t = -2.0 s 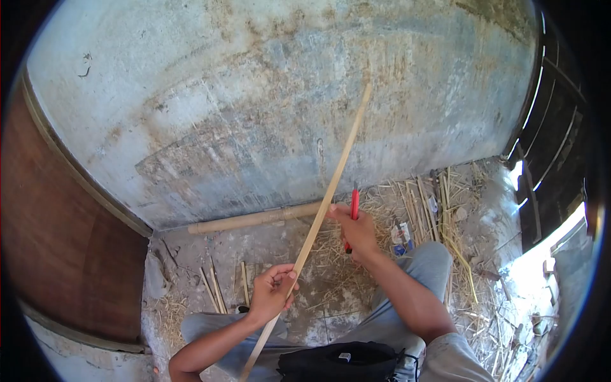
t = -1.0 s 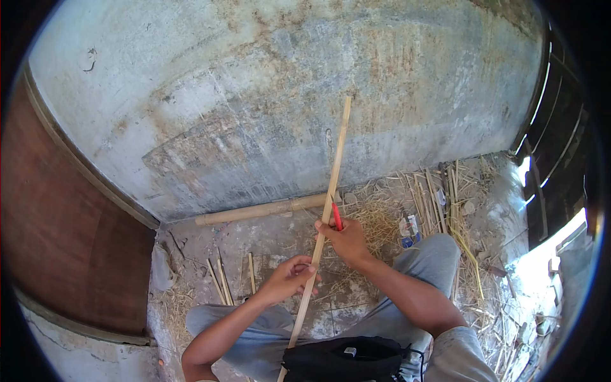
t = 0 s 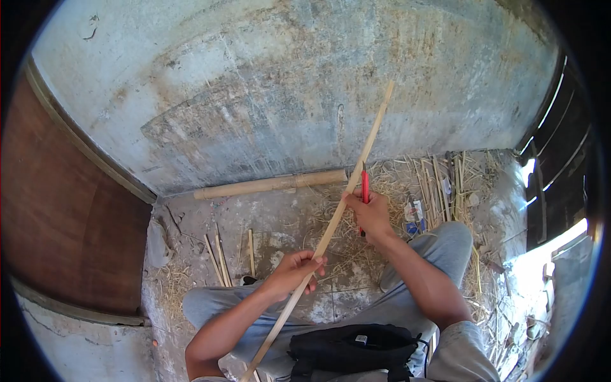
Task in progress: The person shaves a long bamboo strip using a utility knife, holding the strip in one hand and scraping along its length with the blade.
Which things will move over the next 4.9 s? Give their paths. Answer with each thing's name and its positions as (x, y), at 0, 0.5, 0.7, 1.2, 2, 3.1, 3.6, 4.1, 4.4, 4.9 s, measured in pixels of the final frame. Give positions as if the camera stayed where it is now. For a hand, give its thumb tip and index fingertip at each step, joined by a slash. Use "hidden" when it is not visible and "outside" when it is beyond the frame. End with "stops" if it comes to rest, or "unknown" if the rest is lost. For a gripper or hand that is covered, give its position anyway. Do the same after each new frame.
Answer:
long bamboo strip: (329, 233) (315, 228) (314, 229) (314, 228) (311, 228) (308, 233) (317, 247) (306, 261) (312, 251) (329, 211)
red utility knife: (365, 196) (333, 231) (334, 231) (330, 235) (335, 218) (340, 203) (368, 179) (371, 179) (360, 192) (347, 224)
left hand: (320, 257)/(325, 259) (306, 247)/(317, 257) (305, 246)/(317, 252) (303, 246)/(311, 256) (300, 253)/(306, 263) (294, 268)/(298, 281) (285, 308)/(288, 317) (259, 337)/(264, 342) (277, 320)/(279, 318) (320, 246)/(325, 243)
right hand: (345, 195)/(345, 200) (333, 234)/(333, 220) (332, 236)/(334, 223) (328, 238)/(332, 231) (328, 226)/(335, 216) (336, 204)/(342, 195) (359, 185)/(363, 180) (368, 178)/(371, 175) (357, 192)/(357, 187) (341, 225)/(342, 216)

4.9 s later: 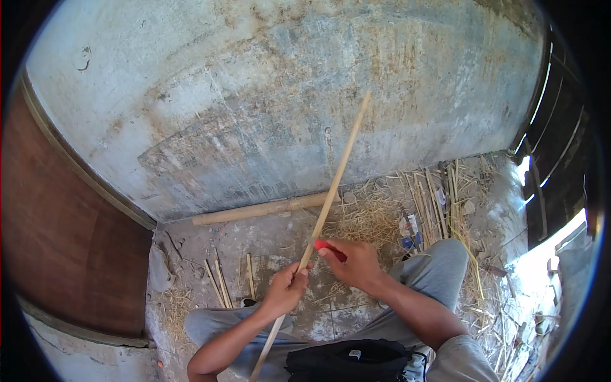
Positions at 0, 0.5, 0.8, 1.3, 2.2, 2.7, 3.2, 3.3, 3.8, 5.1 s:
long bamboo strip: (314, 237) (310, 240) (307, 241) (308, 245) (306, 245) (305, 274) (296, 280) (293, 278) (290, 258) (304, 266)
red utility knife: (330, 249) (323, 253) (322, 250) (329, 239) (332, 224) (348, 210) (340, 213) (330, 230) (302, 282) (333, 227)
left hand: (307, 271)/(312, 268) (302, 273)/(306, 280) (299, 276)/(305, 283) (298, 285)/(302, 291) (293, 293)/(294, 298) (275, 340)/(275, 341) (265, 347)/(271, 348) (264, 345)/(271, 347) (277, 312)/(284, 314) (283, 333)/(286, 333)
right hand: (324, 251)/(326, 242) (317, 258)/(322, 251) (317, 255)/(323, 246) (322, 242)/(329, 235) (328, 226)/(332, 221) (345, 209)/(349, 206) (335, 216)/(338, 214) (325, 230)/(327, 228) (297, 290)/(302, 278) (325, 234)/(329, 229)

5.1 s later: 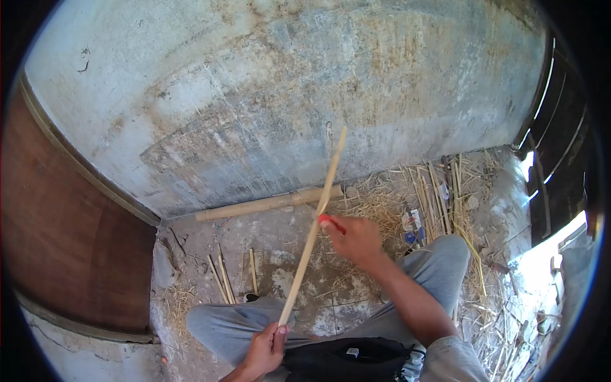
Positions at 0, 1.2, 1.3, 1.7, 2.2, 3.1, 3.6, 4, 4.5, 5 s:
long bamboo strip: (304, 262) (301, 274) (305, 276) (314, 287) (314, 292) (322, 291) (328, 294) (321, 290) (317, 284) (314, 272)
red utility knife: (332, 223) (344, 229) (361, 212) (369, 208) (361, 215) (365, 217) (369, 221) (374, 202) (390, 196) (412, 199)
left hand: (282, 328)/(285, 328) (269, 349)/(274, 349) (268, 351)/(271, 351) (266, 355)/(269, 353) (264, 358)/(266, 356) (267, 356)/(267, 356) (268, 357)/(270, 357) (268, 353)/(269, 354) (267, 353)/(269, 353) (263, 349)/(269, 351)
right hand: (324, 230)/(328, 224) (334, 233)/(337, 223) (348, 217)/(350, 205) (373, 209)/(369, 202) (369, 216)/(364, 214) (374, 223)/(376, 221) (371, 228)/(380, 223) (373, 210)/(380, 209) (378, 192)/(374, 200) (407, 179)/(401, 184)

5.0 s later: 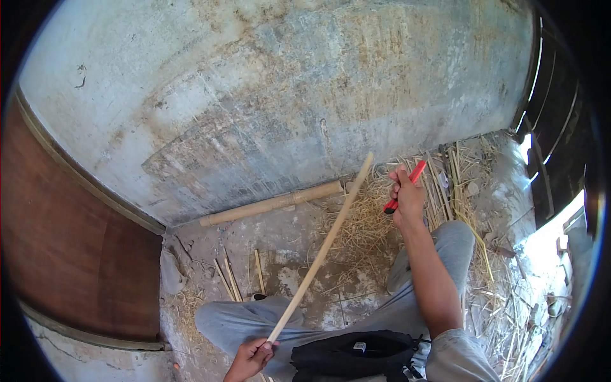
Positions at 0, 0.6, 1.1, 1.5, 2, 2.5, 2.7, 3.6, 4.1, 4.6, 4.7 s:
long bamboo strip: (316, 265) (308, 210) (310, 234) (302, 231) stops
red utility knife: (407, 185) (361, 192) (333, 213) (319, 242) (314, 243) (322, 235) (323, 235) (318, 239) stops
left hand: (270, 343)/(276, 346) (293, 260)/(304, 262) (300, 261)/(309, 264) (292, 259)/(305, 262) (291, 261)/(302, 265) (293, 262)/(303, 266) (293, 262)/(303, 266) (293, 262)/(303, 265) (290, 260)/(298, 260) stops
right hand: (400, 166)/(395, 172) (349, 197)/(354, 192) (333, 215)/(334, 208) (314, 247)/(315, 236) (312, 248)/(313, 238) (309, 260)/(318, 226) (311, 256)/(318, 226) (315, 243)/(317, 235) stops

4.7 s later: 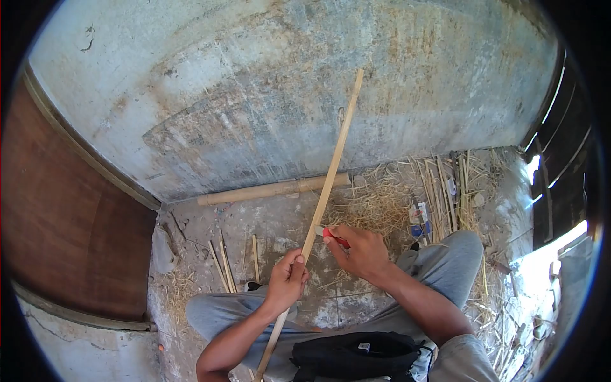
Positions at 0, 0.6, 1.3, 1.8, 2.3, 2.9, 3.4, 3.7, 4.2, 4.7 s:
long bamboo strip: (314, 226) (320, 228) (320, 244) (319, 250) (321, 250) (326, 254) (320, 264) (314, 274) (315, 293) (283, 275)
red utility knife: (335, 238) (342, 238) (347, 241) (346, 239) (348, 235) (357, 225) (357, 221) (355, 222) (365, 218) (372, 204)
left hand: (303, 257)/(310, 254) (308, 261)/(314, 258) (314, 266)/(320, 269) (315, 269)/(318, 272) (317, 269)/(319, 272) (320, 276)/(323, 280) (308, 295)/(312, 299) (298, 317)/(302, 319) (288, 355)/(290, 349) (248, 353)/(258, 354)
right hand: (329, 242)/(335, 235) (340, 239)/(349, 237) (347, 241)/(349, 241) (347, 239)/(348, 239) (348, 234)/(349, 236) (358, 225)/(359, 227) (356, 222)/(356, 224) (357, 221)/(357, 222) (370, 216)/(369, 218) (363, 211)/(371, 214)

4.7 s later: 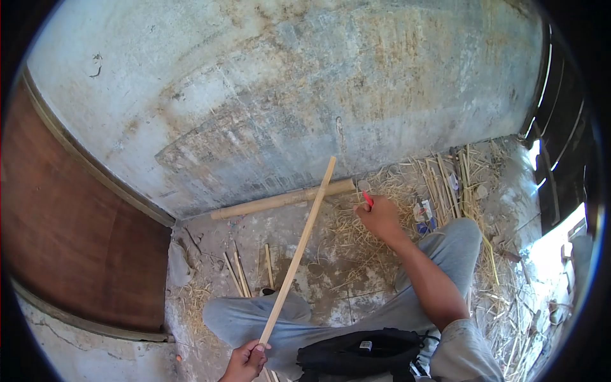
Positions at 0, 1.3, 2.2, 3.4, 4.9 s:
long bamboo strip: (291, 271) (343, 215) (320, 243) (251, 240) (284, 266)
red utility knife: (369, 202) (379, 176) (351, 207) (491, 236) (483, 244)
left hand: (261, 345)/(270, 347) (334, 244)/(334, 241) (314, 244)/(324, 251) (240, 321)/(237, 309) (274, 312)/(268, 301)
right hand: (361, 208)/(369, 211) (360, 176)/(360, 181) (332, 209)/(334, 212) (482, 214)/(476, 218) (475, 244)/(471, 240)

